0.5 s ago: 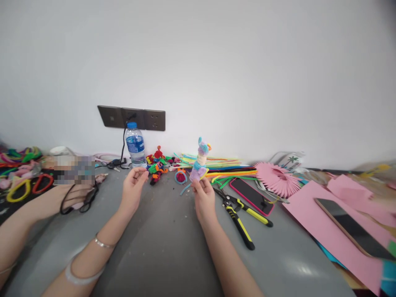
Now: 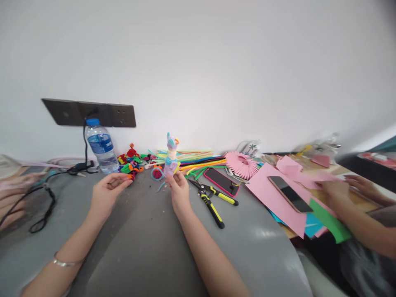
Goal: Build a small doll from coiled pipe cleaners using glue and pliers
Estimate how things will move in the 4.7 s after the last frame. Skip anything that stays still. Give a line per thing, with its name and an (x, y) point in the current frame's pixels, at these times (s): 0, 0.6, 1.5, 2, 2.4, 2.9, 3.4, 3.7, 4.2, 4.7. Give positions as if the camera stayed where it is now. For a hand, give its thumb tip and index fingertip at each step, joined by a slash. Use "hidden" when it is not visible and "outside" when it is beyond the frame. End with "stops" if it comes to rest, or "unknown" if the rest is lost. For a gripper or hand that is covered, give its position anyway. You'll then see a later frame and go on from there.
pastel pipe cleaner doll: (171, 158) (169, 159) (164, 160) (157, 163) (158, 162) (157, 162) (157, 163) (156, 162) (152, 167) (140, 176)
left hand: (132, 181)/(126, 176) (134, 182)/(131, 178) (132, 179)/(133, 177) (140, 188)/(136, 185) (139, 187)/(137, 182) (138, 186)/(136, 182) (133, 181)/(137, 175) (134, 185)/(140, 174) (141, 190)/(147, 188) (140, 194)/(151, 192)
right hand: (168, 175)/(169, 171) (165, 176)/(167, 172) (162, 178)/(163, 175) (160, 180)/(163, 178) (161, 180)/(164, 178) (160, 181)/(164, 179) (159, 181)/(164, 179) (158, 181)/(163, 179) (154, 185)/(164, 183) (146, 195)/(155, 190)

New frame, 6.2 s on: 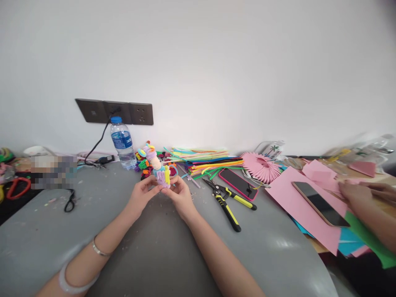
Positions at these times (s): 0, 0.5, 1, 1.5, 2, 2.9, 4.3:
pastel pipe cleaner doll: (158, 167) (160, 166) (155, 167) (158, 169) (156, 167) (158, 168) (170, 172)
right hand: (162, 190)/(172, 185) (164, 185)/(166, 183) (167, 184)/(169, 182) (165, 185)/(167, 185) (172, 178)/(171, 182) (166, 183)/(167, 187) (169, 183)/(171, 174)

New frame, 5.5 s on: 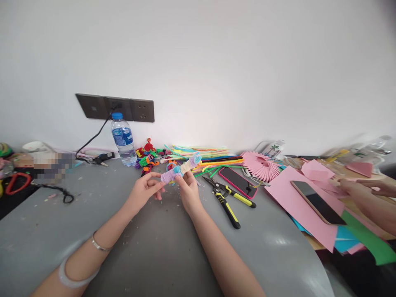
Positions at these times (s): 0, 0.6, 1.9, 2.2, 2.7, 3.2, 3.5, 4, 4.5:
pastel pipe cleaner doll: (181, 169) (183, 168) (177, 170) (178, 169) (178, 170) (178, 171) (179, 175) (179, 178) (171, 183)
left hand: (166, 182)/(163, 178) (157, 175)/(156, 178) (156, 174)/(158, 178) (158, 175)/(161, 175) (162, 182)/(161, 177) stops
right hand: (175, 176)/(178, 168) (178, 174)/(179, 166) (173, 178)/(172, 169) (173, 178)/(174, 168) (172, 179)/(173, 168) (172, 181)/(173, 172) (172, 184)/(172, 171) (171, 187)/(171, 175) (157, 195)/(160, 181)

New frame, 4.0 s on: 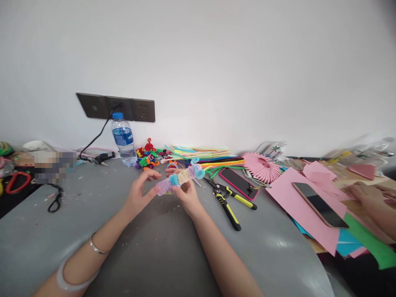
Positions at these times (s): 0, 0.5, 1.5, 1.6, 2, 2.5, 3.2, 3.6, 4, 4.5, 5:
pastel pipe cleaner doll: (179, 178) (171, 183) (172, 176) (173, 174) (176, 172) (177, 172) (178, 175) (173, 166) (163, 157) (169, 165) (170, 166)
left hand: (159, 184)/(159, 177) (161, 184)/(164, 180) (145, 168)/(149, 173) (140, 166)/(144, 171) (140, 168)/(138, 175) (158, 181)/(159, 174) (161, 185)/(162, 177) (159, 175)/(163, 178) (154, 171)/(158, 172) (164, 181)/(167, 178) (165, 182)/(168, 182)
right hand: (171, 188)/(171, 176) (157, 196)/(160, 181) (164, 184)/(167, 177) (166, 182)/(169, 176) (169, 179)/(172, 173) (170, 178)/(172, 173) (170, 180)/(172, 172) (175, 179)/(170, 169) (171, 179)/(168, 169) (174, 177)/(176, 172) (175, 177)/(176, 177)

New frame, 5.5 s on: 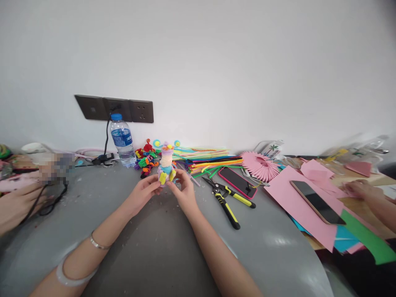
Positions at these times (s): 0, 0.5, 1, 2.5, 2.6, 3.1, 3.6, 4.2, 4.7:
pastel pipe cleaner doll: (166, 165) (165, 167) (167, 165) (151, 157) (152, 157) (157, 161) (158, 162) (147, 156) (140, 154)
pale pink pipe cleaner: hidden hidden hidden hidden (169, 148) (169, 155) (170, 153) (171, 154) (174, 159)
left hand: (163, 182)/(167, 177) (162, 185)/(167, 184) (167, 189)/(167, 182) (156, 175)/(153, 178) (156, 175)/(154, 177) (155, 178)/(154, 180) (156, 179)/(156, 178) (151, 174)/(150, 175) (149, 171)/(147, 172)
right hand: (167, 182)/(170, 172) (163, 185)/(164, 179) (163, 184)/(163, 179) (170, 155)/(169, 158) (173, 150)/(171, 151) (165, 153)/(166, 157) (167, 153)/(168, 156) (171, 151)/(170, 152) (185, 154)/(179, 153)

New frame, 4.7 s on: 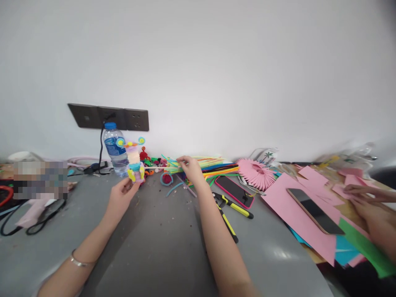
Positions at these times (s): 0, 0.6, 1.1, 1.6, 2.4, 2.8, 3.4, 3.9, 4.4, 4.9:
pastel pipe cleaner doll: (134, 163) (147, 168) (156, 173) (150, 169) (160, 183) (160, 214) (157, 220) stops
pale pink pipe cleaner: (170, 167) (171, 169) (172, 171) (169, 176) (167, 175) (167, 174) (165, 173) hidden hidden hidden
left hand: (144, 182)/(142, 182) (148, 187)/(148, 183) (153, 192)/(153, 190) (153, 189)/(151, 190) (155, 200)/(157, 198) (145, 228)/(147, 231) (135, 235)/(136, 234) (171, 166)/(171, 166) (176, 162)/(175, 159) (173, 159)/(172, 160)

